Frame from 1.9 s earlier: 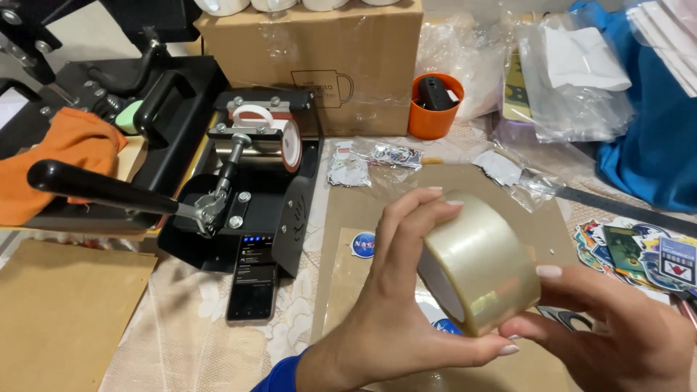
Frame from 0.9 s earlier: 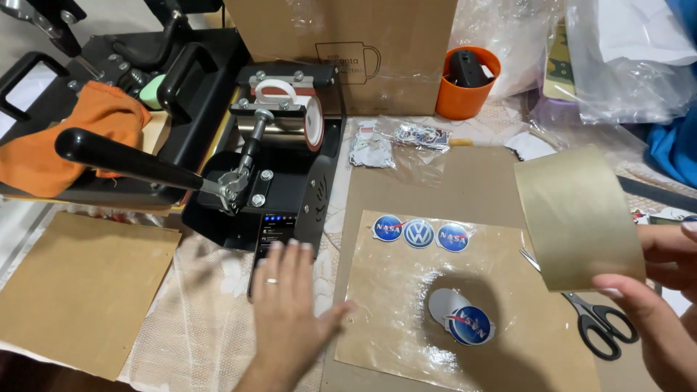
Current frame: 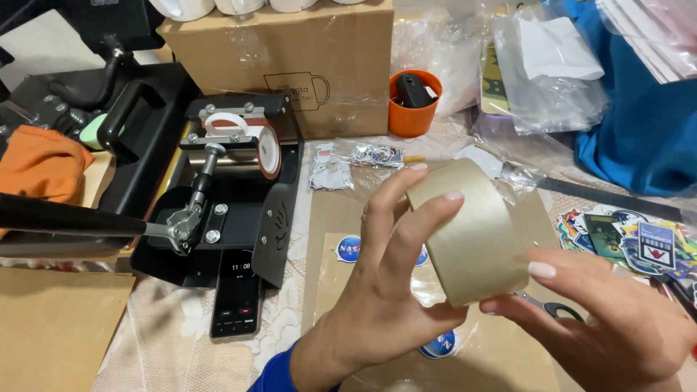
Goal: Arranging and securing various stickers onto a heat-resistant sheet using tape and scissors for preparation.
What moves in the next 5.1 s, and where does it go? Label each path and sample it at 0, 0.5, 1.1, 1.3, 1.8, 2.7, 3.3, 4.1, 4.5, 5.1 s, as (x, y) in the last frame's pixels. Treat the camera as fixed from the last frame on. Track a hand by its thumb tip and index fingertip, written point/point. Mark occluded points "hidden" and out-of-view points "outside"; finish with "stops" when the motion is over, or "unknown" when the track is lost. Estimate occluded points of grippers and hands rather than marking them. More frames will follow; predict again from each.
roll of clear packing tape: (470, 232) (463, 233) (460, 231) (460, 232) (460, 230) (452, 225) (451, 225) (465, 234) stops
left hand: (460, 291)/(451, 205) (461, 290)/(449, 203) (468, 289)/(447, 203) (469, 288)/(448, 201) (471, 287)/(447, 199) (469, 282)/(432, 195) (466, 278)/(432, 195) (470, 258)/(484, 248) (468, 254)/(486, 246) (483, 246)/(487, 252)
right hand: (483, 301)/(538, 261) (484, 302)/(519, 281) (480, 304)/(523, 268) (482, 300)/(522, 274) (493, 308)/(516, 275) (487, 290)/(500, 277) (472, 291)/(513, 280) (541, 274)/(495, 247) (555, 270)/(494, 248) (542, 272)/(502, 243)

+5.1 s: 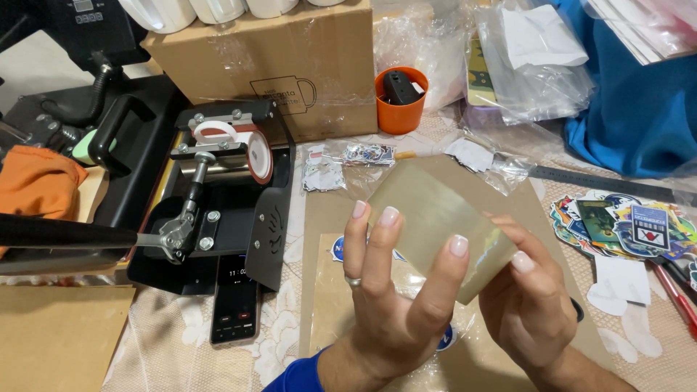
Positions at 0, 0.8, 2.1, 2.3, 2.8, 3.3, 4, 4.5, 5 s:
roll of clear packing tape: (442, 231) (438, 232) (436, 218) (446, 231) (486, 246) (486, 248) (475, 259) (471, 258) (469, 260)
left hand: (460, 241)/(457, 247) (459, 239)/(456, 251) (443, 257)/(428, 215) (472, 312)/(400, 176) (424, 254)/(431, 219) (403, 246)/(420, 228) (408, 260)/(411, 240) (418, 247)/(422, 227) (414, 237)/(417, 239)
right hand: (523, 264)/(483, 236) (523, 258)/(484, 239) (538, 274)/(547, 260) (481, 336)/(480, 236) (451, 311)/(469, 274) (447, 305)/(460, 274) (456, 335)/(469, 285) (453, 334)/(470, 284) (448, 332)/(463, 281)

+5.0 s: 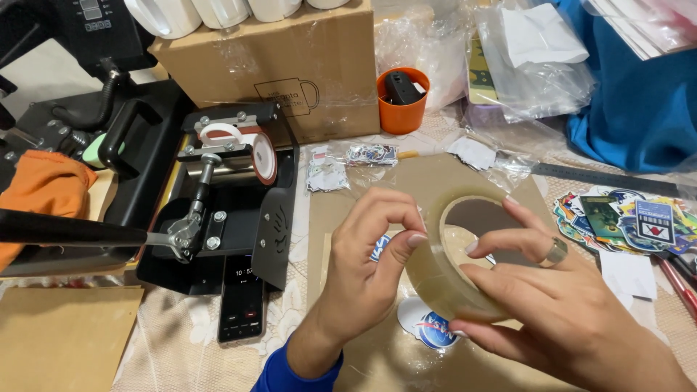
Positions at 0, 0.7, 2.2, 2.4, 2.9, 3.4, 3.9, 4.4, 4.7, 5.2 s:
roll of clear packing tape: (470, 253) (491, 250) (480, 225) (463, 242) (480, 308) (475, 323) (472, 322) (469, 312) (472, 310) (474, 301)
black-handled scissors: (490, 259) (490, 259) (490, 259) (490, 259) (490, 259) (562, 335) (544, 314) (665, 339) (628, 320) (619, 299)
left hand: (416, 230)/(419, 232) (438, 249)/(424, 180) (407, 225)/(403, 216) (396, 215)/(400, 215) (485, 244)/(498, 263) (495, 260)/(518, 275) (467, 238)/(508, 261) (486, 226)/(530, 242) (495, 221)/(532, 240) (491, 216)/(531, 233)
right hand: (451, 325)/(465, 274) (477, 316)/(496, 267) (468, 274)/(487, 220) (461, 283)/(458, 232) (446, 305)/(467, 296) (510, 320)/(525, 288) (556, 317)/(535, 284) (634, 365)/(635, 315) (607, 351)/(605, 303) (598, 329)/(598, 286)

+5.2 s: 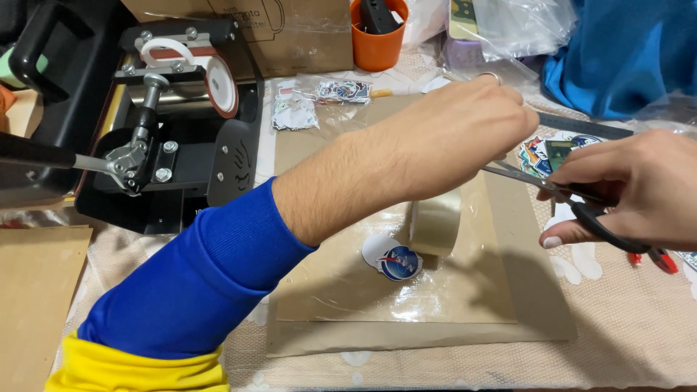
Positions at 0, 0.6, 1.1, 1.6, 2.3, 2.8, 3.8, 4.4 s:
black-handled scissors: (566, 196) (575, 194) (541, 178) (535, 174) (538, 178) (544, 184) (540, 194) (537, 194)
cut strip of clear tape: hidden hidden (208, 212) hidden hidden (195, 207) stops
left hand: (457, 132)/(493, 147) (456, 134)/(493, 149) (207, 214)/(193, 217) (223, 212)/(209, 215) (223, 214)/(191, 181) (465, 187)/(463, 145) (472, 168)/(466, 172) (471, 163)/(462, 165)
right hand: (544, 244)/(549, 206) (552, 234)/(549, 201) (556, 229)/(545, 187) (557, 226)/(549, 182) (552, 228)/(545, 182) (546, 205)/(547, 173) (529, 232)/(534, 192) (528, 227)/(534, 194)

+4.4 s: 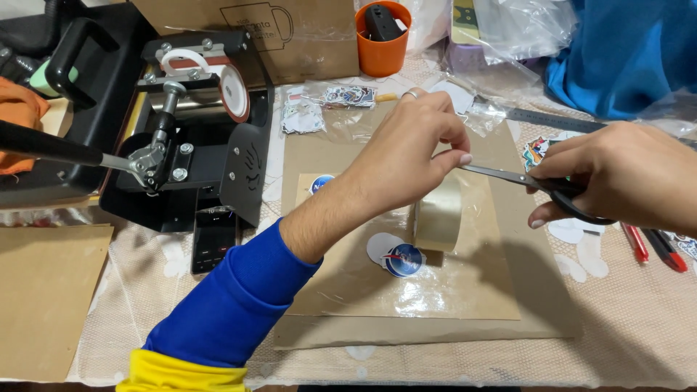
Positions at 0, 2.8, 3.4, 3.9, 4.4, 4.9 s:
black-handled scissors: (534, 182) (544, 174) (542, 174) (531, 172) (568, 165) (528, 178)
cut strip of clear tape: hidden (228, 208) (224, 232) (220, 207) stops
left hand: (472, 156)/(463, 158) (247, 212)/(231, 224) (247, 235)/(210, 241) (451, 185)/(448, 147) (467, 163)/(462, 164) (468, 160)/(464, 161)
right hand: (531, 221)/(538, 188) (553, 217)/(551, 177) (553, 215)/(551, 176) (540, 196)/(543, 174) (570, 209)/(584, 168) (531, 225)/(533, 183)

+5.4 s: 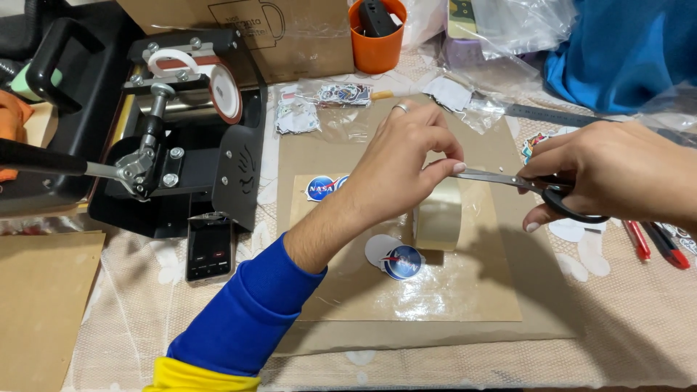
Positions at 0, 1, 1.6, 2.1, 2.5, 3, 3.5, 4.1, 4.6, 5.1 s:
black-handled scissors: (527, 183) (516, 171) (514, 176) (519, 172) (512, 172) (506, 158) (570, 141) (462, 213) (471, 200) (520, 217)
cut strip of clear tape: hidden (209, 200) (229, 236) (224, 228) (207, 220) stops
left hand: (464, 165)/(459, 166) (217, 207)/(198, 211) (243, 233)/(235, 239) (244, 229)/(222, 234) (293, 254)/(267, 248) (447, 176)/(443, 153) (441, 160)/(437, 163) (433, 165)/(445, 147) (448, 144)/(448, 152) (455, 147)/(448, 155)
right hand: (531, 227)/(529, 184) (530, 214)/(520, 176) (527, 216)/(520, 178) (532, 214)/(523, 172) (518, 205)/(519, 170) (528, 155)/(535, 156) (523, 167)/(542, 160) (421, 231)/(445, 232) (434, 209)/(459, 219) (483, 254)/(499, 229)

